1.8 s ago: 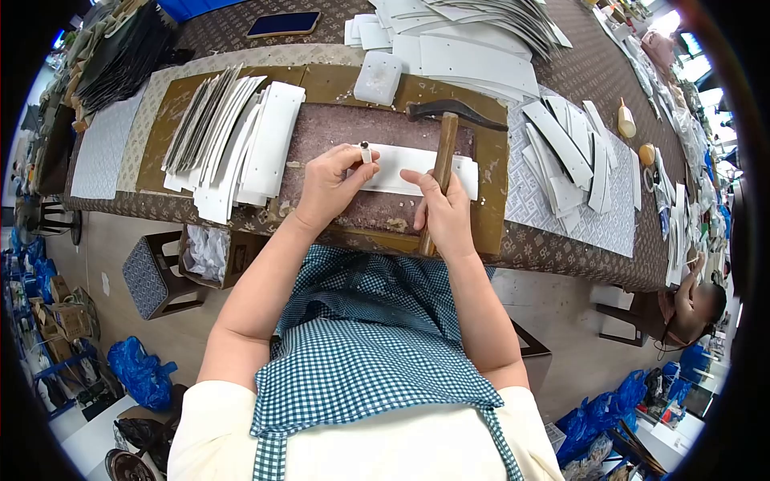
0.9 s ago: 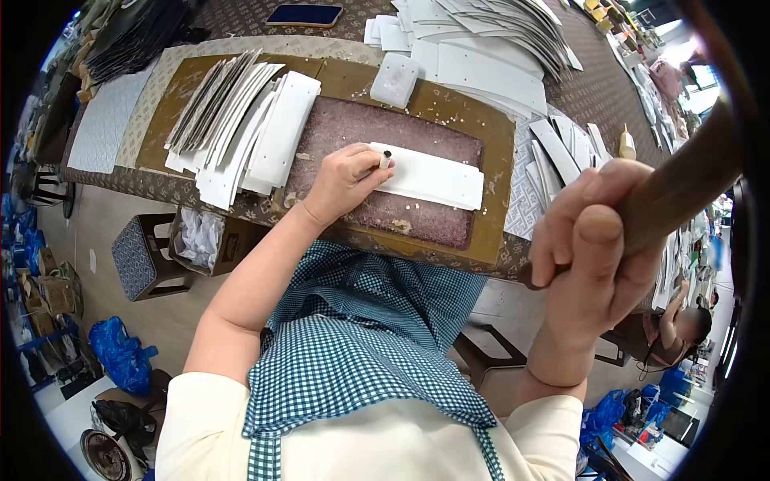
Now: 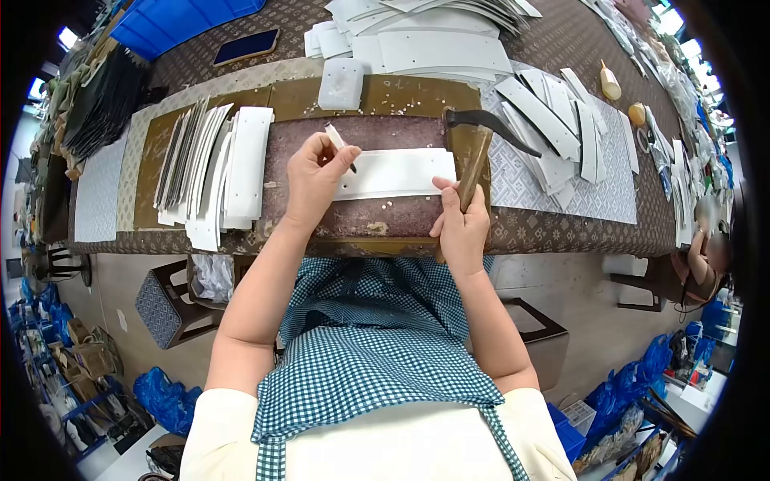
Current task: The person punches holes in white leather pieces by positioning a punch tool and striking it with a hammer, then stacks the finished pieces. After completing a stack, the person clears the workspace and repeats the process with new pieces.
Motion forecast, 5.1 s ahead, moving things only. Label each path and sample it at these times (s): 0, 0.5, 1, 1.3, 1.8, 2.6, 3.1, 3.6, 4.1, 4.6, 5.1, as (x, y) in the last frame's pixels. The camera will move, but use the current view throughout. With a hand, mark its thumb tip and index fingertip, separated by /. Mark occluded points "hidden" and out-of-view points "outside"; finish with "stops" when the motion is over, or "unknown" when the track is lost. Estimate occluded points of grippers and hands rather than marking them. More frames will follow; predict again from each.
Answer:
wooden-handled hammer: (474, 159) (476, 160) (604, 122) (489, 148) (497, 156) (481, 164) (481, 166) (598, 127) (624, 142) (514, 170) (473, 159)
white-wrapped metal hole punch: (340, 146) (429, 137) (439, 141) (440, 143) (439, 146) (412, 132) (430, 155) (442, 162) (444, 161) (444, 163) (417, 148)
left hand: (356, 149)/(344, 155) (436, 150)/(435, 142) (442, 154)/(440, 147) (441, 155)/(439, 150) (442, 154)/(441, 148) (427, 138)/(414, 139) (436, 167)/(436, 162) (444, 175)/(443, 167) (442, 174)/(435, 168) (443, 173)/(445, 162) (427, 149)/(419, 153)
right hand: (450, 186)/(448, 186) (449, 187)/(447, 185) (553, 174)/(550, 167) (494, 201)/(510, 193) (497, 202)/(509, 201) (455, 194)/(454, 190) (455, 195)/(454, 189) (559, 173)/(554, 170) (578, 212)/(581, 207) (495, 212)/(494, 213) (455, 190)/(455, 187)

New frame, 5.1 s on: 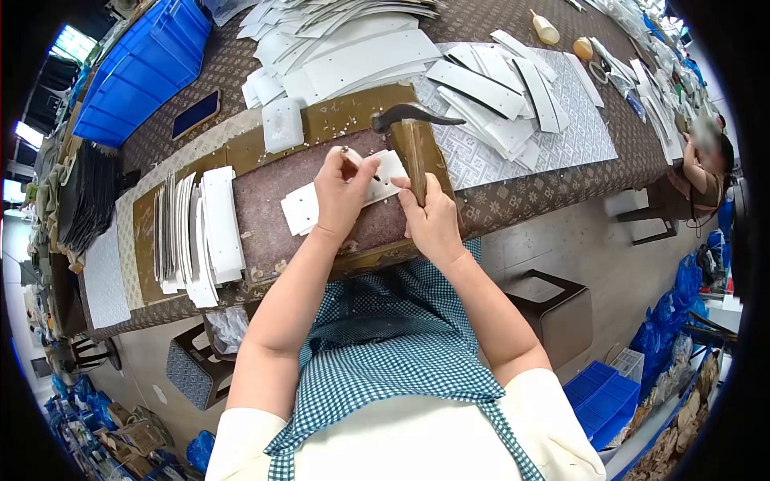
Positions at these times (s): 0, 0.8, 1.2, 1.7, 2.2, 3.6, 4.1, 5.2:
wooden-handled hammer: (413, 154) (475, 149) (483, 153) (483, 154) (484, 156) (481, 157) (422, 148) (345, 167)
white-wrapped metal hole punch: (359, 162) (295, 193) (358, 259) (342, 191) (413, 99) (249, 207) (280, 179) (280, 196)
bundle of white leather strips: (344, 191) (334, 175) (393, 240) (364, 171) (363, 58) stops
bundle of white leather strips: (221, 220) (221, 220) (221, 220) (221, 220) (221, 220) (317, 187) (338, 204) (340, 203)
left hand: (368, 160)/(363, 165) (311, 202)/(294, 191) (364, 243)/(371, 232) (363, 190)/(366, 182) (434, 102)/(436, 97) (278, 212)/(280, 194) (293, 182)/(295, 171) (290, 199)/(285, 196)
right hand: (403, 189)/(405, 186) (455, 177)/(451, 181) (462, 174)/(458, 180) (463, 173)/(458, 182) (463, 175)/(459, 181) (463, 174)/(460, 180) (408, 187)/(407, 188) (339, 202)/(344, 207)

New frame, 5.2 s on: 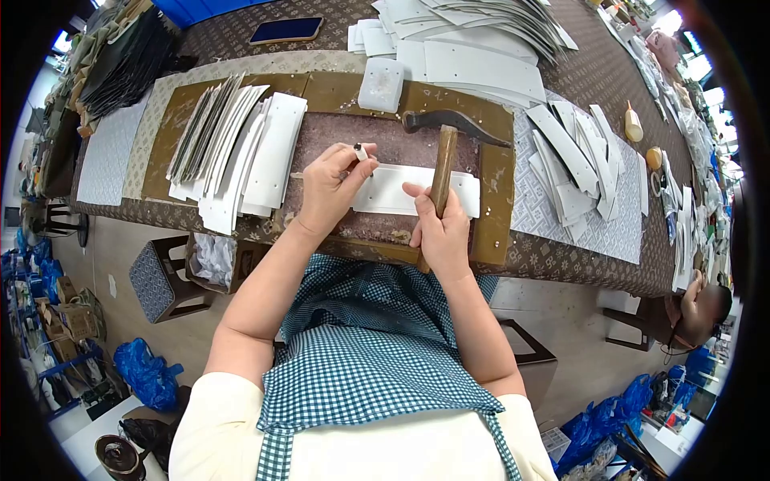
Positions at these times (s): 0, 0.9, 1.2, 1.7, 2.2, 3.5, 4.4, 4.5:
wooden-handled hammer: (443, 162) (617, 70) (438, 160) (437, 167) (437, 166) (595, 119) (506, 191) (506, 190)
white-wrapped metal hole punch: (363, 156) (373, 155) (372, 158) (373, 147) (355, 174) (371, 181) (357, 169) (379, 153)
left hand: (374, 164)/(368, 158) (381, 168)/(378, 159) (380, 166)/(375, 160) (381, 164)/(370, 161) (367, 186)/(365, 174) (377, 194)/(373, 187) (370, 174)/(354, 181) (392, 162)/(384, 160)
right hand: (422, 192)/(421, 198) (514, 173)/(519, 179) (449, 216)/(459, 204) (419, 194)/(418, 201) (418, 196)/(420, 200) (500, 241)/(516, 233) (480, 211)/(477, 209) (480, 211)/(476, 210)

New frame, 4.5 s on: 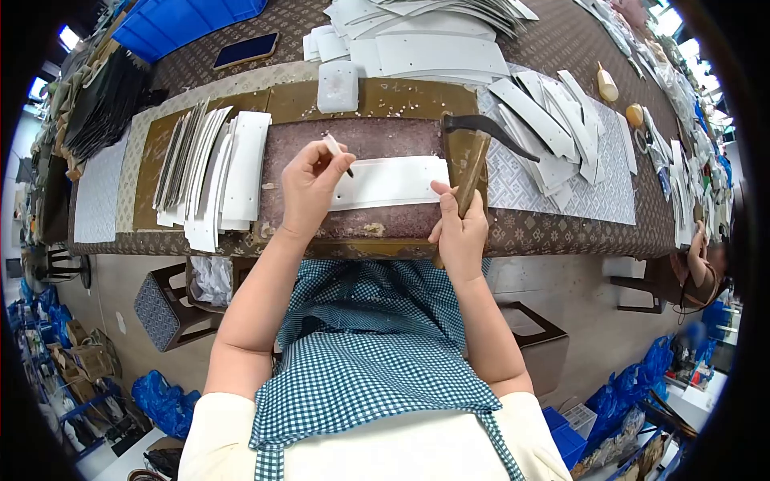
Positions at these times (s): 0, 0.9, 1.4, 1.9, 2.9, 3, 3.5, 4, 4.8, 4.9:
wooden-handled hammer: (472, 166) (475, 165) (670, 140) (695, 149) (478, 183) (479, 182) (479, 182) (550, 148) (562, 174) (512, 191)
white-wrapped metal hole punch: (337, 152) (423, 148) (431, 149) (434, 150) (420, 145) (410, 142) (425, 167) (434, 173) stops
left hand: (351, 158)/(344, 157) (429, 158)/(428, 153) (433, 160)/(433, 153) (434, 162)/(433, 153) (430, 156)/(415, 155) (423, 150)/(411, 153) (433, 181)/(430, 173) (438, 187)/(431, 182) stops
right hand: (448, 192)/(445, 192) (449, 192)/(446, 191) (601, 185)/(584, 172) (629, 171)/(612, 159) (451, 207)/(450, 209) (452, 206)/(447, 208) (452, 206)/(449, 209) (515, 195)/(519, 192) (524, 227)/(533, 228) (499, 241)/(505, 243)

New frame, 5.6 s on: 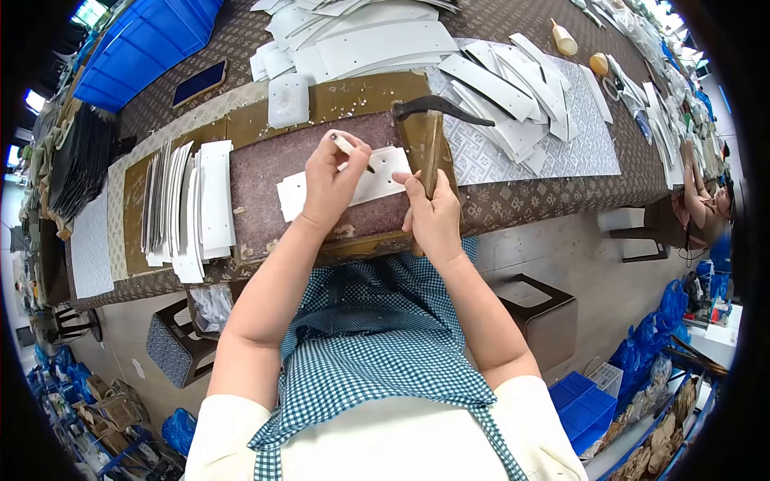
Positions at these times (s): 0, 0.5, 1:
wooden-handled hammer: (431, 144) (438, 148) (492, 157)
white-wrapped metal hole punch: (350, 150) (310, 161) (294, 160)
bundle of white leather strips: (344, 184) (347, 184) (328, 147)
left hand: (365, 147)/(360, 152) (320, 194)/(315, 161) (303, 169)/(300, 154)
right hand: (411, 178)/(411, 181) (418, 177)/(418, 183) (469, 175)/(464, 178)

